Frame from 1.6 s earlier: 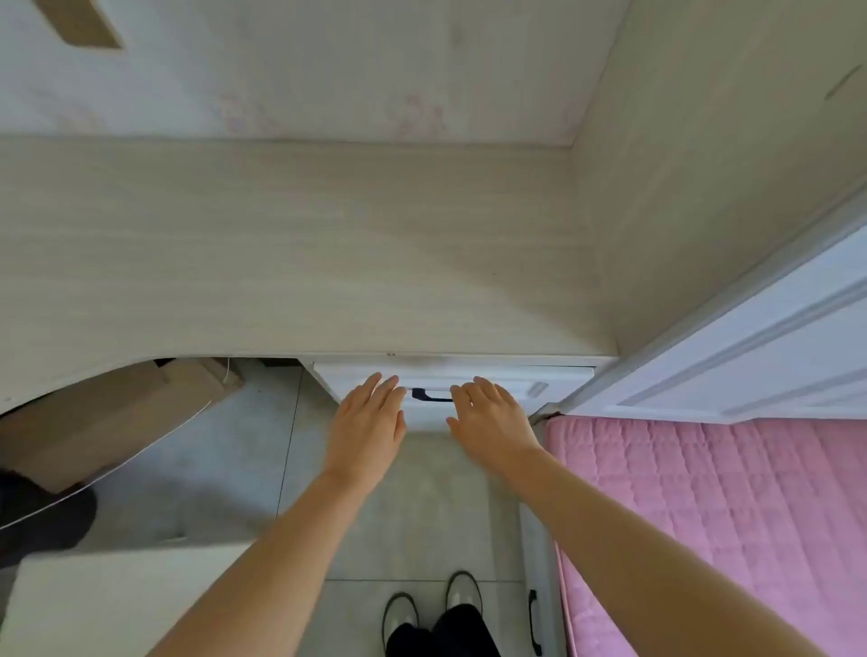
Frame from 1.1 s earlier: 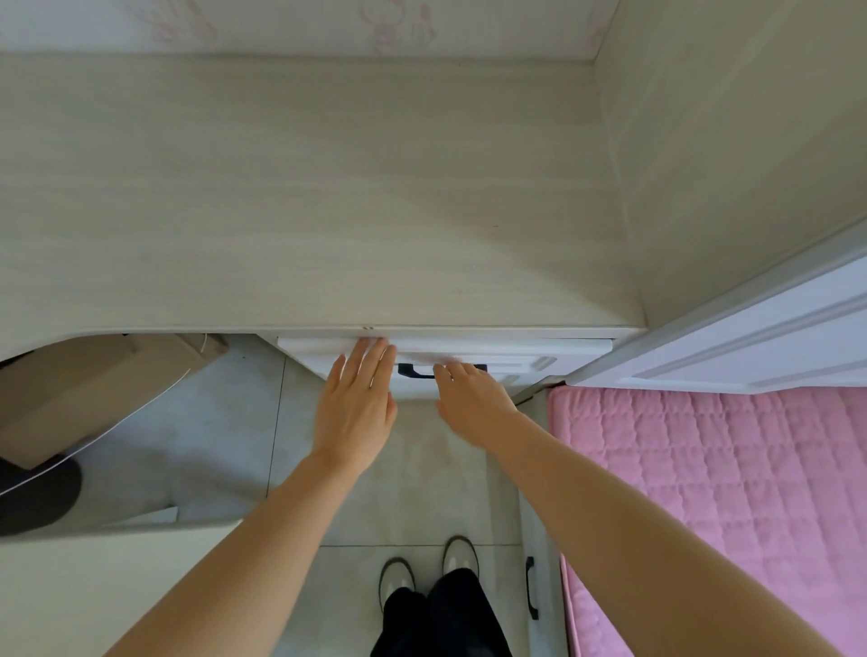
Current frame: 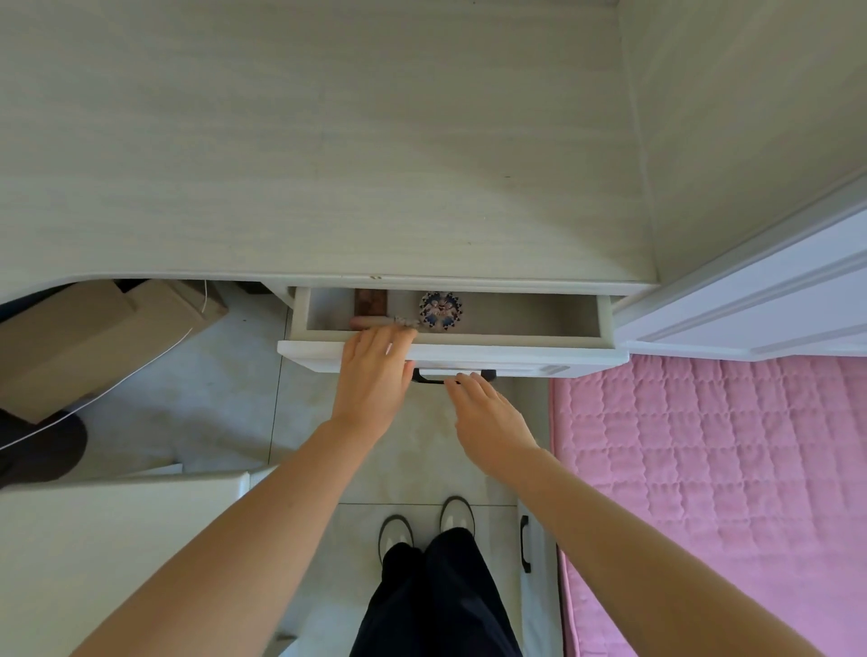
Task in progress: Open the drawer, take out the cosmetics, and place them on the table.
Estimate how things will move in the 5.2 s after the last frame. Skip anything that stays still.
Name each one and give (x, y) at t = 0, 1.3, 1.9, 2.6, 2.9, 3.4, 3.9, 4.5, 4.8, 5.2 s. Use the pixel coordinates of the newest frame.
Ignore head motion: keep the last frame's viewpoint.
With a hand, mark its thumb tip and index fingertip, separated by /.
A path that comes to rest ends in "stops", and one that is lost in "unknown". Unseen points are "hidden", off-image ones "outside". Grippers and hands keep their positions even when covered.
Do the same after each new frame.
white drawer with black handle: (452, 332) (455, 393) (457, 416) stops
round silver compact with ring: hidden (393, 365) (393, 365) (393, 365) (393, 365) (391, 350) (393, 354) (391, 351) (362, 343) (271, 260)
small white patterned jar: hidden (454, 360) (454, 360) (454, 360) (454, 360) (444, 345) (434, 352) (444, 364) (434, 353) (387, 268)
left hand: (404, 363)/(406, 335) (400, 500)/(405, 461) (399, 549)/(405, 506) (390, 429)/(389, 415) (381, 370)/(377, 346) (403, 373)/(376, 342) (404, 383)/(382, 352) (400, 365)/(386, 343) (376, 358)/(361, 330) (307, 290)/(278, 250)
right hand: (461, 418)/(450, 374) (510, 497)/(491, 454) (502, 546)/(490, 504) (483, 430)/(484, 415) (467, 364)/(484, 358) (450, 360)/(477, 344) (436, 369)/(459, 355) (449, 371)/(466, 354) (443, 366)/(454, 340) (410, 286)/(417, 253)

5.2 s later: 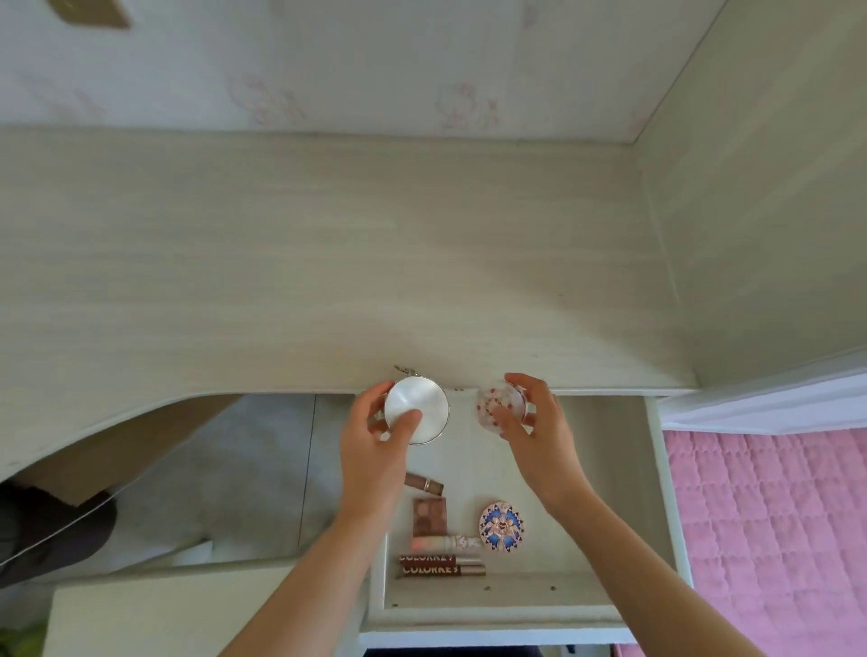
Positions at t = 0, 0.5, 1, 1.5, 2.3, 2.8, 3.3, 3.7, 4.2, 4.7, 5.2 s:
round silver compact with ring: (416, 409) (376, 264) (361, 228) (359, 241) (363, 226) stops
small white patterned jar: (501, 406) (452, 267) (410, 227) (411, 242) (404, 225) stops
round gold and blue ornate compact: (500, 526) (500, 526) (500, 526) (500, 526) (500, 526) (500, 526) (500, 526) (500, 526) (498, 524) (500, 529) (521, 544)
left hand: (415, 412)/(395, 383) (374, 276)/(356, 252) (359, 233)/(340, 215) (358, 245)/(350, 233) (374, 244)/(362, 215) (376, 241)/(358, 200) (381, 345)/(376, 315) (428, 483)/(433, 450) (435, 521)/(439, 488) (437, 520)/(438, 492) (450, 505)/(449, 493)
right hand: (500, 405)/(505, 376) (447, 269)/(454, 249) (409, 224)/(416, 211) (413, 235)/(420, 229) (413, 245)/(404, 198) (412, 238)/(413, 194) (454, 344)/(454, 305) (501, 488)/(493, 452) (489, 542)/(490, 481) (502, 545)/(489, 502) (512, 559)/(510, 525)

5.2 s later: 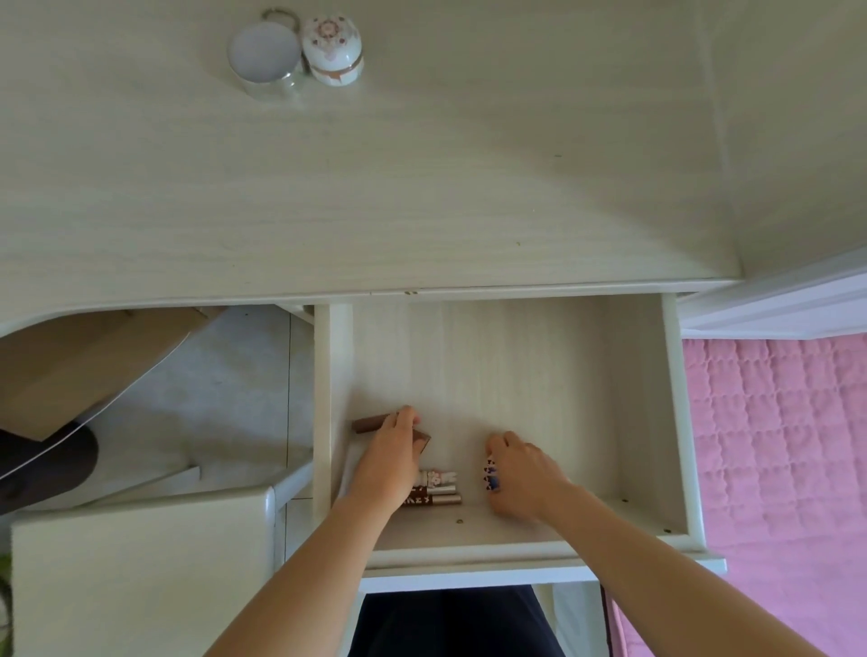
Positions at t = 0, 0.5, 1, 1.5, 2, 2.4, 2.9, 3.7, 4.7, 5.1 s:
square brown eyeshadow palette: (413, 444) (413, 443) (383, 388) (297, 243) (261, 170) (279, 182) (278, 182) (271, 143) (268, 126) (268, 126)
round gold and blue ornate compact: (503, 473) (524, 449) (514, 359) (412, 211) (356, 149) (361, 163) (363, 165) (340, 125) (332, 121) (332, 121)
left hand: (420, 434)/(419, 420) (427, 409)/(423, 423) (367, 337)/(380, 352) (270, 193)/(284, 203) (249, 139)/(241, 123) (271, 156)/(266, 129) (267, 157)/(252, 129) (265, 186)/(274, 138) (278, 232)/(286, 204) (365, 412)/(377, 387)
right hand: (492, 489)/(491, 452) (487, 412)/(512, 419) (492, 290)/(503, 318) (401, 136)/(414, 168) (350, 106)/(361, 95) (348, 125)/(357, 114) (356, 131)/(364, 119) (361, 163)/(324, 114) (384, 225)/(375, 178) (452, 391)/(431, 352)

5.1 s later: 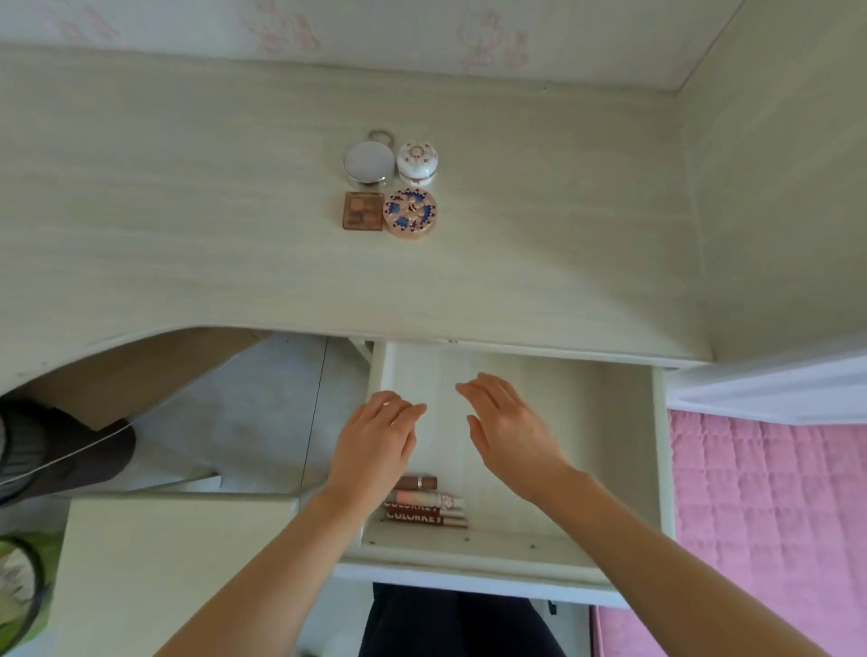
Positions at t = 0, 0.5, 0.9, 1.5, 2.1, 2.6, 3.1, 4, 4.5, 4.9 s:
brown lipstick tube: (416, 482) (416, 482) (424, 485) (425, 471) (431, 492) (432, 474) (434, 468) (441, 448) (470, 379) (462, 271)
peach and white cosmetic tube: (427, 500) (427, 500) (433, 501) (449, 498) (453, 510) (436, 516) (434, 517) (552, 465) (577, 374) (543, 257)
slim reddish-brown Colorkey box: (423, 509) (423, 509) (423, 509) (423, 509) (427, 506) (431, 486) (439, 476) (463, 450) (495, 368) (486, 258)
slim dark brown Colorkey box: (425, 519) (425, 519) (425, 519) (425, 519) (425, 519) (425, 520) (425, 523) (540, 474) (564, 381) (531, 265)
left hand: (406, 432)/(419, 412) (420, 470)/(420, 471) (403, 481)/(407, 482) (412, 479)/(423, 461) (430, 497)/(429, 495) (425, 482)/(429, 475) (431, 473)/(428, 470) (457, 447)/(458, 448) (489, 362)/(495, 360) (485, 258)/(488, 255)
right hand: (477, 422)/(464, 390) (461, 476)/(453, 467) (435, 501)/(442, 487) (460, 507)/(456, 492) (473, 516)/(462, 514) (448, 511)/(443, 506) (438, 516)/(437, 508) (548, 487)/(544, 482) (561, 392)/(555, 385) (526, 275)/(523, 271)

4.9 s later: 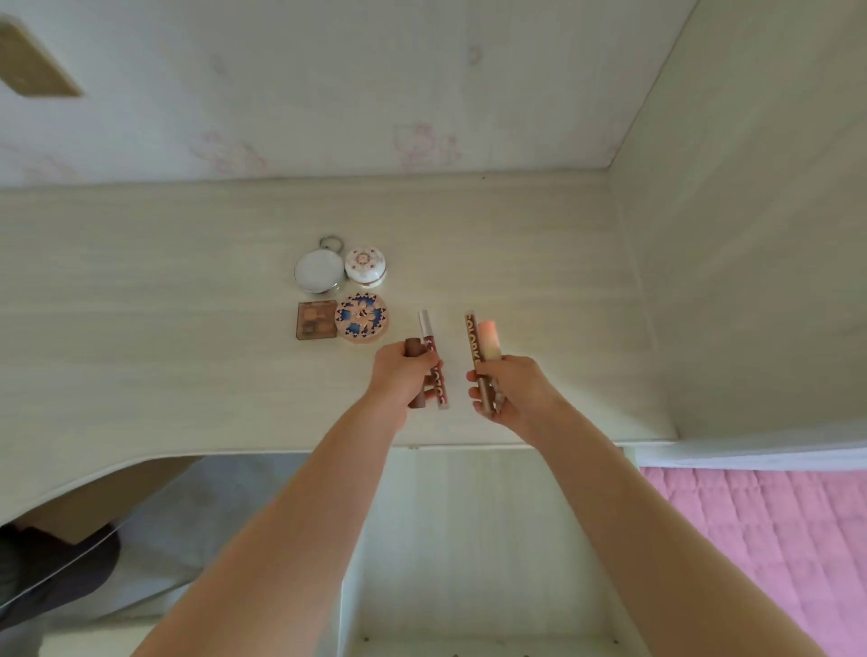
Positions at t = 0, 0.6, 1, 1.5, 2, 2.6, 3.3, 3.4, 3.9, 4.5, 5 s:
white drawer with black handle: (494, 555) (494, 555) (494, 555) (494, 555) (494, 555) (494, 555) (494, 555) (482, 539) (485, 543) (488, 528) (486, 501)
brown lipstick tube: (415, 373) (429, 314) (423, 303) (430, 301) (427, 298) (420, 306) stops
peach and white cosmetic tube: (492, 352) (466, 295) (464, 289) (463, 291) (462, 295) stops
slim reddish-brown Colorkey box: (435, 360) (436, 307) stops
slim dark brown Colorkey box: (480, 363) (457, 305) stops
left hand: (435, 358)/(437, 356) (438, 307)/(433, 306) (425, 299)/(423, 299) (422, 298)/(419, 290) (418, 301)/(417, 290) (414, 475)/(420, 441) outside/(483, 654) outside outside outside/(477, 621) (431, 611)/(470, 551)
right hand: (477, 373)/(473, 369) (462, 305)/(461, 317) (454, 267)/(463, 305) (464, 291)/(473, 299) (477, 307)/(483, 296) (520, 481)/(514, 451) outside/(519, 642) outside/(519, 646) outside (575, 656)/(527, 593) (557, 576)/(520, 526)

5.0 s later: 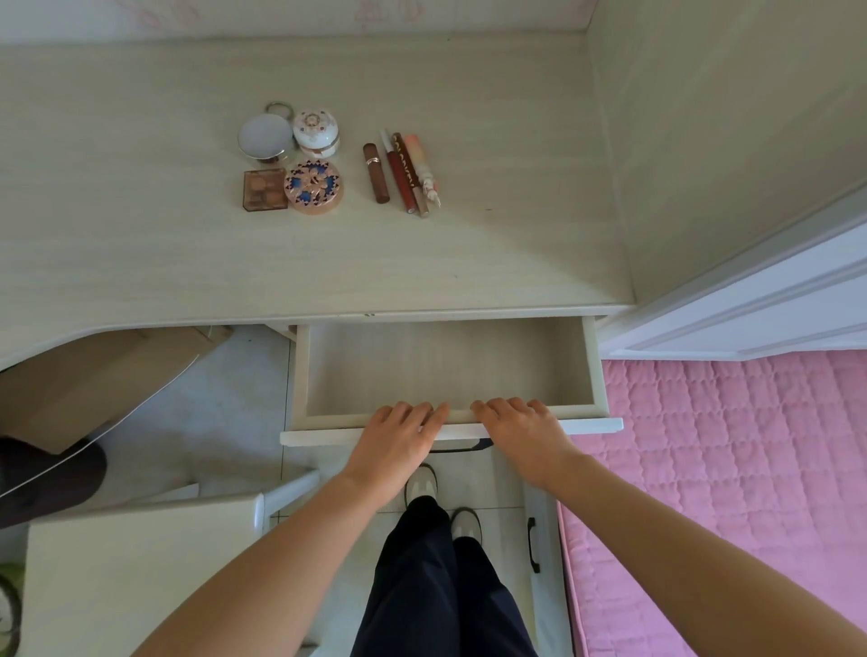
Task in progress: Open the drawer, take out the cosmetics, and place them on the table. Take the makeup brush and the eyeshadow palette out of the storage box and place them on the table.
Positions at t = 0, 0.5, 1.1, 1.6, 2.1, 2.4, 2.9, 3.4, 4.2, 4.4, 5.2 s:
white drawer with black handle: (448, 379) (447, 361) (446, 358) (447, 358) (441, 340) (444, 335) (439, 332) (440, 337) (440, 337) (440, 337) hidden
left hand: (391, 470)/(430, 419) (403, 404)/(437, 357) (379, 392)/(386, 399) (374, 371)/(376, 381) (377, 343)/(379, 348) (379, 338)/(379, 337) (375, 331)/(377, 324) (405, 345)/(404, 336) (590, 465)/(608, 436) (606, 474)/(633, 453) outside
right hand: (512, 438)/(479, 396) (503, 396)/(474, 355) (534, 404)/(526, 388) (534, 368)/(535, 365) (532, 339)/(530, 336) (537, 338)/(530, 330) (542, 340)/(527, 326) (531, 357)/(537, 337) (660, 578)/(666, 548) (658, 601)/(679, 577) outside

